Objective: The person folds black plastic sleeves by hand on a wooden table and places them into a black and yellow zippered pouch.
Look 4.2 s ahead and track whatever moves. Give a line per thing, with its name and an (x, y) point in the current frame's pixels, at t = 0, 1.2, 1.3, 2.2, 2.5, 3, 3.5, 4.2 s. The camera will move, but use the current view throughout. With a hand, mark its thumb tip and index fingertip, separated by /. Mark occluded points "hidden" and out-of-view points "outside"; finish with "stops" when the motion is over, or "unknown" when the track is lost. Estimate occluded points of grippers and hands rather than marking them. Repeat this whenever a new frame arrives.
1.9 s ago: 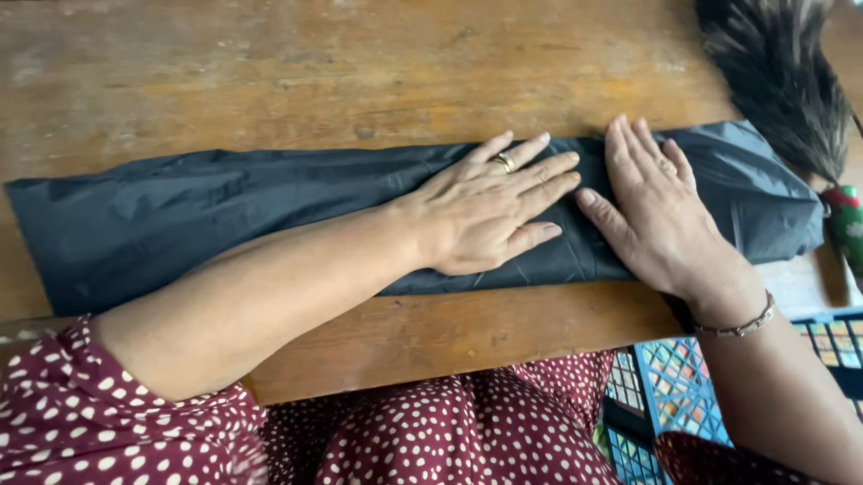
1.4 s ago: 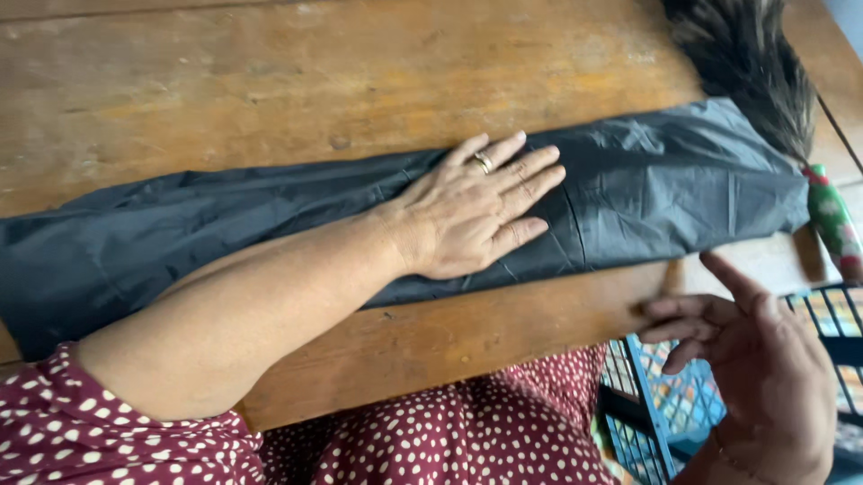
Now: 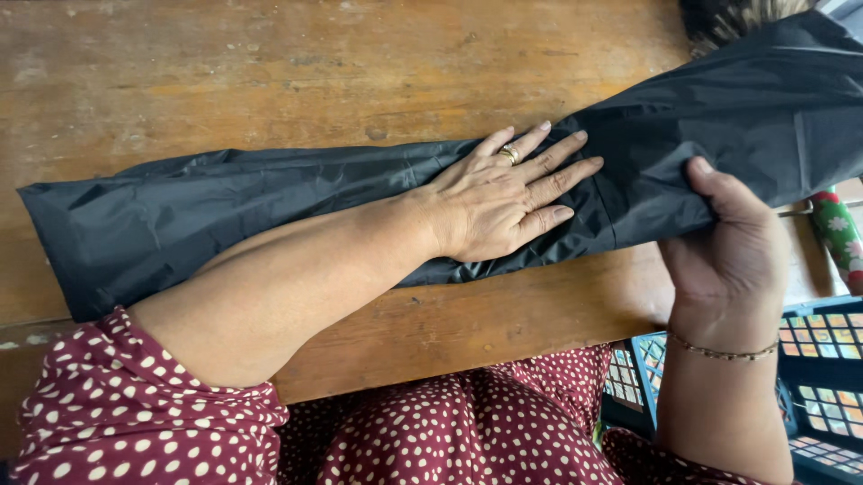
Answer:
long black plastic sleeve: (458, 209) (451, 217) (444, 220) (372, 224) (366, 211) (376, 207) (384, 214) (486, 213)
left hand: (569, 221)/(602, 167) (563, 231)/(566, 176) (556, 226)/(557, 184) (411, 101)/(417, 123) (504, 100)/(440, 91) (463, 124)/(410, 127) (455, 121)/(416, 129) (458, 96)/(422, 108)
right hand: (690, 178)/(698, 130) (623, 143)/(745, 78) (585, 150)/(678, 84) (403, 277)/(364, 223) (383, 254)/(345, 212) (354, 354)/(396, 228) (436, 291)/(392, 248) (560, 234)/(526, 173)

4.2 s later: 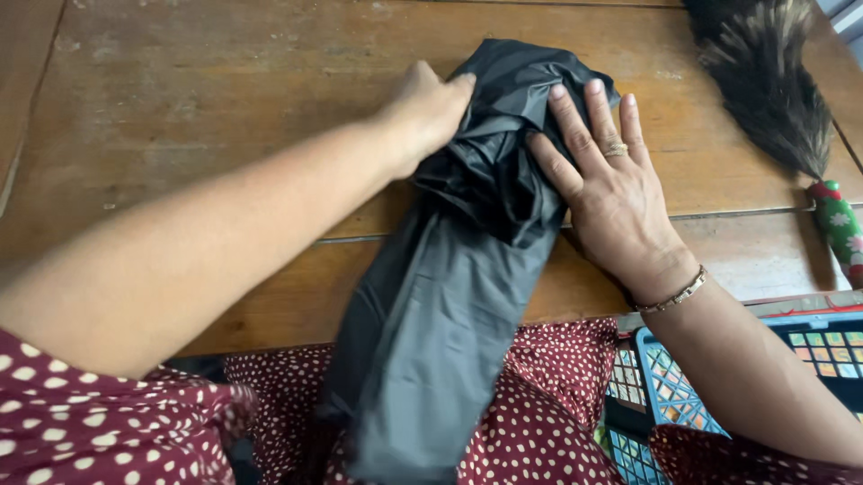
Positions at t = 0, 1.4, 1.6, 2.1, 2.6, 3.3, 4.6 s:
long black plastic sleeve: (492, 182) (510, 204) (516, 211) (514, 211) (520, 216) (518, 220) (515, 224)
left hand: (473, 79)/(440, 94) (524, 209)/(512, 130) (516, 199)/(517, 169) (537, 245)/(542, 168) (580, 312)/(569, 169) (537, 212)/(561, 191) (539, 312)/(575, 232)
right hand: (562, 209)/(531, 146) (534, 233)/(583, 166) (562, 205)/(607, 132) (549, 211)/(542, 201) (607, 197)/(609, 169) (610, 248)/(607, 234) (573, 414)/(568, 368)

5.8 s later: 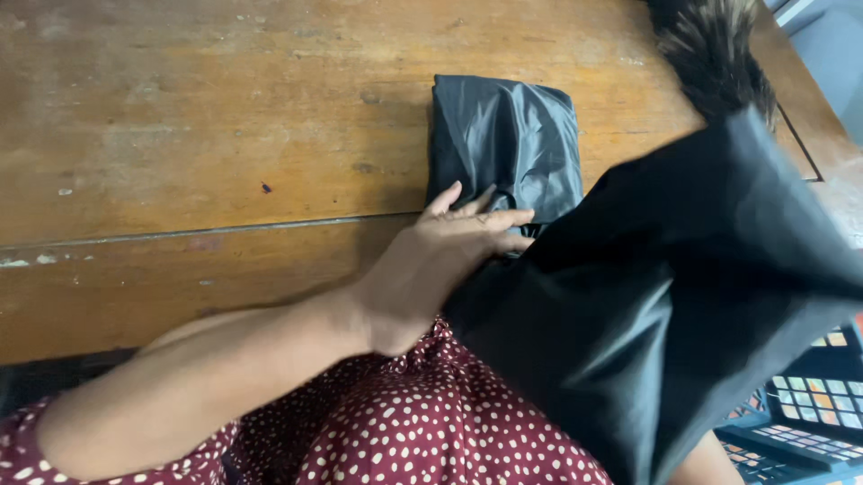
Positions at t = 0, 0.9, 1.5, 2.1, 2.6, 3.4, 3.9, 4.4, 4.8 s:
long black plastic sleeve: (526, 249) (514, 271) (531, 282) (527, 289) (518, 291) (529, 289) (542, 279) (559, 284) (550, 271)
left hand: (500, 277)/(533, 250) (514, 387)/(500, 259) (519, 422)/(534, 357) (511, 409)/(494, 353) (505, 440)/(527, 353) (498, 425)/(489, 336) (525, 348)/(532, 291) (524, 343)/(546, 290) (512, 351)/(544, 287)
right hand: (622, 227)/(642, 214) (659, 259)/(618, 226) (727, 255)/(633, 296) (662, 345)/(614, 335) (668, 457)/(613, 455) (718, 250)/(623, 264) (789, 246)/(745, 165) outside/(654, 456) (672, 478)/(698, 443)

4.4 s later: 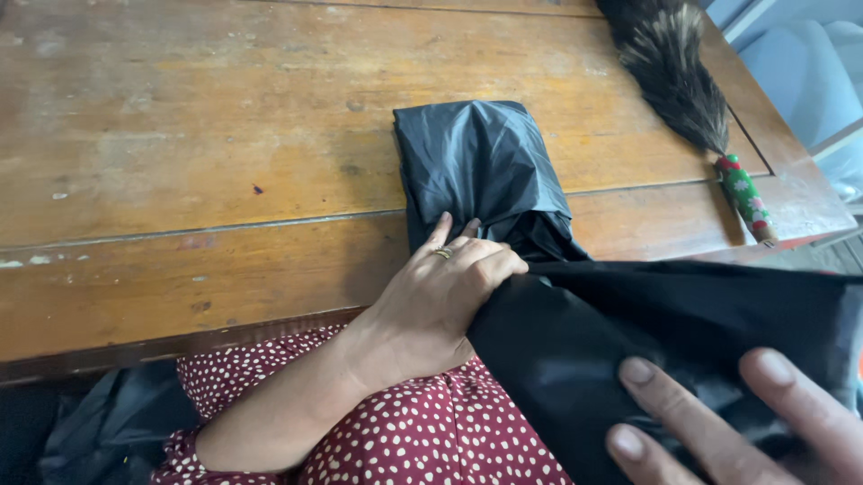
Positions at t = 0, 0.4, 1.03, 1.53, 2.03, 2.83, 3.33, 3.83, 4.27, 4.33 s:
long black plastic sleeve: (533, 269) (525, 260) (524, 256) (530, 256) (522, 241) (512, 213) (492, 197) (491, 184) (466, 180) (464, 178)
left hand: (504, 329)/(522, 277) (495, 341)/(520, 275) (510, 331)/(500, 290) (513, 332)/(498, 285) (491, 360)/(496, 274) (491, 257)/(484, 262) (451, 246)/(454, 276) (430, 251)/(441, 231) (471, 252)/(394, 193) (471, 252)/(391, 194)
right hand: (673, 482)/(622, 415) (640, 437)/(663, 404) (661, 421)/(678, 398) (722, 372)/(745, 341) unknown

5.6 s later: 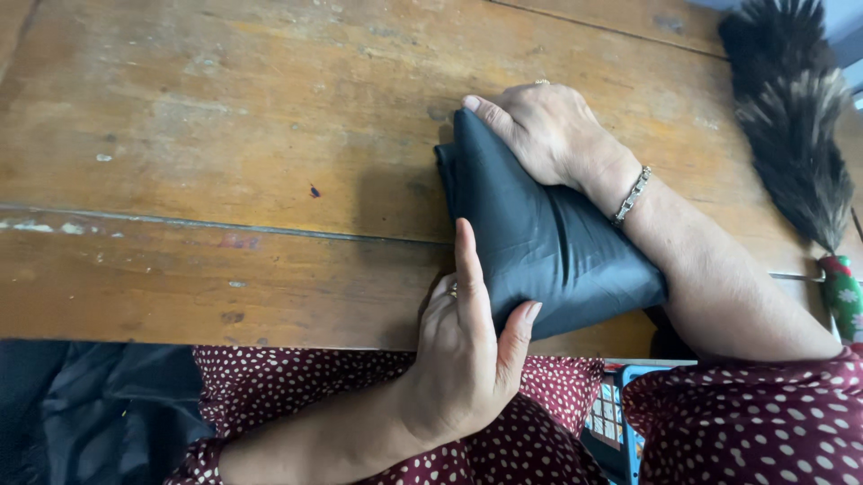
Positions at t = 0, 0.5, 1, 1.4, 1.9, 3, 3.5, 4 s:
long black plastic sleeve: (539, 236) (575, 209) (613, 343) (597, 353) (592, 299) (594, 320) (578, 339) (529, 280)
left hand: (536, 318)/(465, 244) (542, 339)/(463, 243) (600, 449)/(527, 259) (635, 434)/(487, 279) (539, 412)/(426, 279) (544, 467)/(501, 269) (514, 406)/(526, 389) (406, 465)/(466, 452)
right hand: (472, 108)/(515, 148) (600, 50)/(622, 110) (690, 456)/(689, 259) (654, 463)/(667, 278) (820, 392)/(830, 247) (592, 331)/(611, 314) outside/(697, 263) (641, 131)/(645, 110)

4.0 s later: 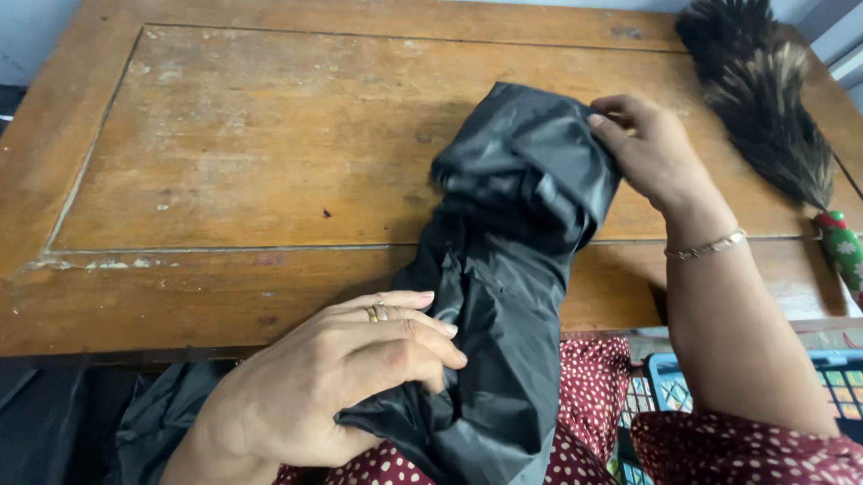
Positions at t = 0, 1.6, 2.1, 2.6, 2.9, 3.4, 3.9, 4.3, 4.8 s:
long black plastic sleeve: (502, 263) (511, 247) (501, 248) (494, 260) (483, 257) (480, 255) (485, 259) stops
left hand: (401, 418)/(442, 393) (551, 265)/(559, 206) (535, 171)/(549, 167) (489, 256)/(516, 237) (425, 188)/(435, 179) (483, 292)/(513, 227) (485, 303)/(506, 224) (499, 318)/(508, 229) (511, 368)/(548, 240)
right hand: (592, 126)/(594, 109) (568, 182)/(576, 155) (550, 276)/(527, 243) (546, 276)/(507, 260) (524, 265)/(492, 249) (549, 342)/(563, 240) (569, 285)/(599, 242) (591, 281)/(608, 248) (586, 279)/(573, 245)

